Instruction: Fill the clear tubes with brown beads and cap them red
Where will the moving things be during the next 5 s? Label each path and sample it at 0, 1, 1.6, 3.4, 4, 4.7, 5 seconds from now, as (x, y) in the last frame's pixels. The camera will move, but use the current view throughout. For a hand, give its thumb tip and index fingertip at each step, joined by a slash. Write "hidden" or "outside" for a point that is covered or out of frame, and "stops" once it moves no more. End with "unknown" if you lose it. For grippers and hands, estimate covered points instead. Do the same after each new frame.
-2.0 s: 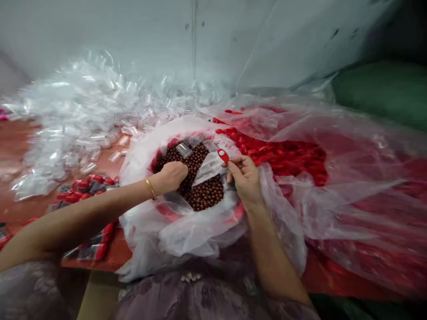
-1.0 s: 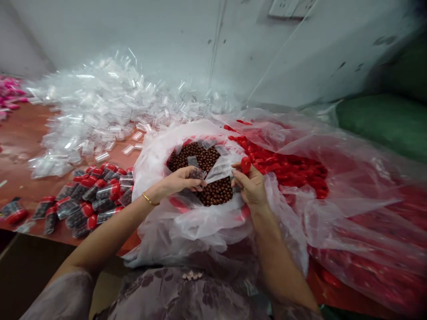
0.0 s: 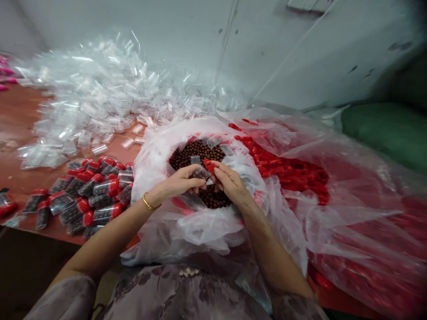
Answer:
red plastic cap: (209, 166) (202, 174) (203, 176) hidden hidden hidden hidden
clear plastic tube: (195, 160) (195, 160) (195, 160) hidden (205, 161) (205, 173) (202, 176)
left hand: (209, 183)/(205, 180) (208, 187)/(201, 186) (208, 190)/(202, 187) (196, 162)/(194, 165) (205, 165)/(202, 165) (212, 181)/(206, 178) (211, 185)/(205, 183)
right hand: (213, 169)/(204, 163) (205, 178)/(194, 168) (227, 156)/(204, 166) (262, 180)/(262, 179) unknown

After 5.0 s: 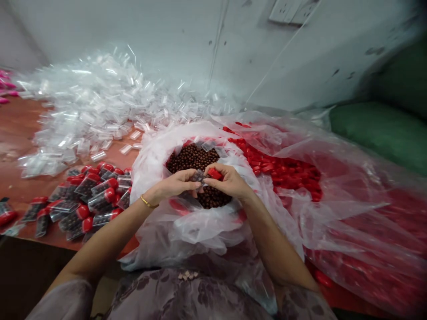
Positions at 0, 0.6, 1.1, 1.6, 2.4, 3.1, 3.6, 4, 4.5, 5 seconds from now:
clear plastic tube: (197, 177) (196, 175) (194, 176) (193, 179) (196, 184) (193, 190) hidden hidden hidden hidden
red plastic cap: (214, 173) (204, 168) (203, 173) (203, 177) (204, 183) (199, 190) hidden hidden hidden hidden
red plastic cap: hidden hidden hidden hidden hidden hidden hidden (278, 174) (234, 185) (245, 186)
left hand: (206, 185)/(201, 184) (205, 182)/(200, 183) (202, 181)/(196, 185) (196, 189)/(193, 185) (198, 195)/(193, 193) (198, 197)/(193, 197) (115, 187)/(115, 180) (185, 169)/(187, 172) (217, 143)/(206, 142) unknown
right hand: (203, 179)/(208, 178) (205, 163)/(201, 167) (205, 181)/(200, 163) (207, 185)/(204, 174) (214, 160)/(203, 163) (196, 162)/(183, 157) (263, 173)/(266, 168) (268, 172)/(274, 171) (229, 182)/(228, 180) (238, 186)/(236, 182)

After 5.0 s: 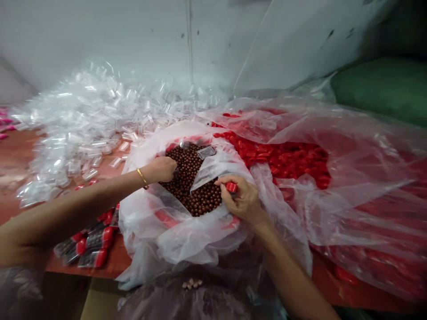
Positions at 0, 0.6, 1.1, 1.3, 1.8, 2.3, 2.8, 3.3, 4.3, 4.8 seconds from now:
clear plastic tube: hidden (184, 160) (179, 185) (178, 183) (178, 183) (176, 188) (175, 185) (175, 183) (181, 194) hidden
red plastic cap: (231, 187) (228, 176) (199, 173) (188, 172) (185, 175) (181, 183) (179, 177) (179, 177) (187, 192) (178, 200)
right hand: (224, 187)/(220, 184) (230, 181)/(222, 176) unknown

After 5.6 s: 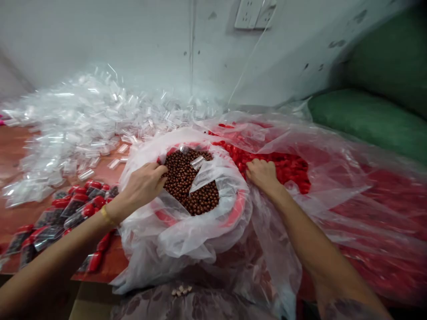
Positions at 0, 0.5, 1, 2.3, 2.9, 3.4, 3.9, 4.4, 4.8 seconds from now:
clear plastic tube: (183, 148) hidden hidden (169, 172) (171, 172) (173, 176) (174, 180) (169, 179) (171, 182)
red plastic cap: hidden (235, 167) (222, 178) (191, 177) (199, 165) (190, 165) (192, 169) (181, 170) (184, 173)
left hand: (165, 175)/(165, 172) (182, 159)/(179, 162) (185, 173)/(186, 176) (176, 181)/(176, 170) (178, 182)/(178, 173) (181, 187)/(180, 176) (184, 191)/(184, 181) (181, 188)/(178, 180) (183, 192)/(180, 184)
right hand: (249, 168)/(250, 168) (231, 173)/(230, 172) (221, 175)/(219, 177) (188, 181)/(190, 181) (188, 168)/(187, 168) (178, 173)/(179, 169) (191, 153)/(190, 155) (184, 176)/(183, 174) (188, 178)/(186, 180)

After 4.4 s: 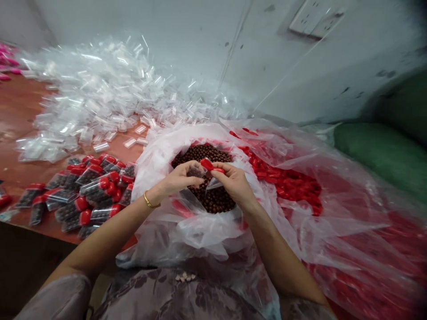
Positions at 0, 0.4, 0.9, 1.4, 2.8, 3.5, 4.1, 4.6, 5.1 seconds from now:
clear plastic tube: (195, 171) (197, 175) (196, 171) (198, 174) (194, 172) (198, 181) (197, 183) hidden hidden
red plastic cap: (207, 164) (207, 168) (213, 164) (216, 170) (200, 170) (205, 179) (204, 183) hidden hidden
left hand: (207, 183)/(202, 174) (208, 187)/(204, 179) (207, 184)/(201, 175) (208, 184)/(203, 177) (199, 183)/(198, 181) (201, 191)/(196, 188) (199, 191)/(195, 190) unknown
right hand: (210, 171)/(207, 169) (212, 175)/(207, 175) (210, 172)/(206, 176) (212, 175)/(208, 169) (206, 177)/(200, 162) (217, 155)/(197, 147) (210, 148)/(188, 144) (253, 165)/(246, 161) (271, 181)/(272, 180)

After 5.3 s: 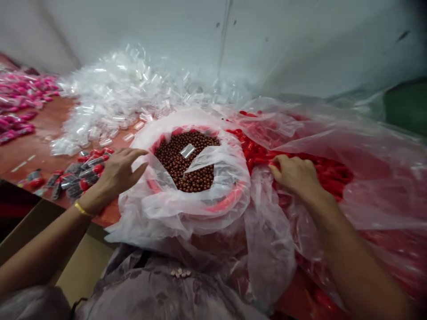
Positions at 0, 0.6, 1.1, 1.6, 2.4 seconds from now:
clear plastic tube: (187, 150) (182, 152) (182, 150) (182, 148) (175, 156)
red plastic cap: (274, 164) (292, 181) (298, 182) (242, 168) (188, 153)
left hand: (146, 160)/(148, 152) (181, 154)/(180, 153) (180, 163)/(181, 165) (186, 158)/(189, 143) (180, 165)/(182, 162)
right hand: (271, 165)/(275, 163) (276, 178)/(279, 176) (286, 176)/(283, 180) (240, 153)/(235, 161) (178, 159)/(186, 159)

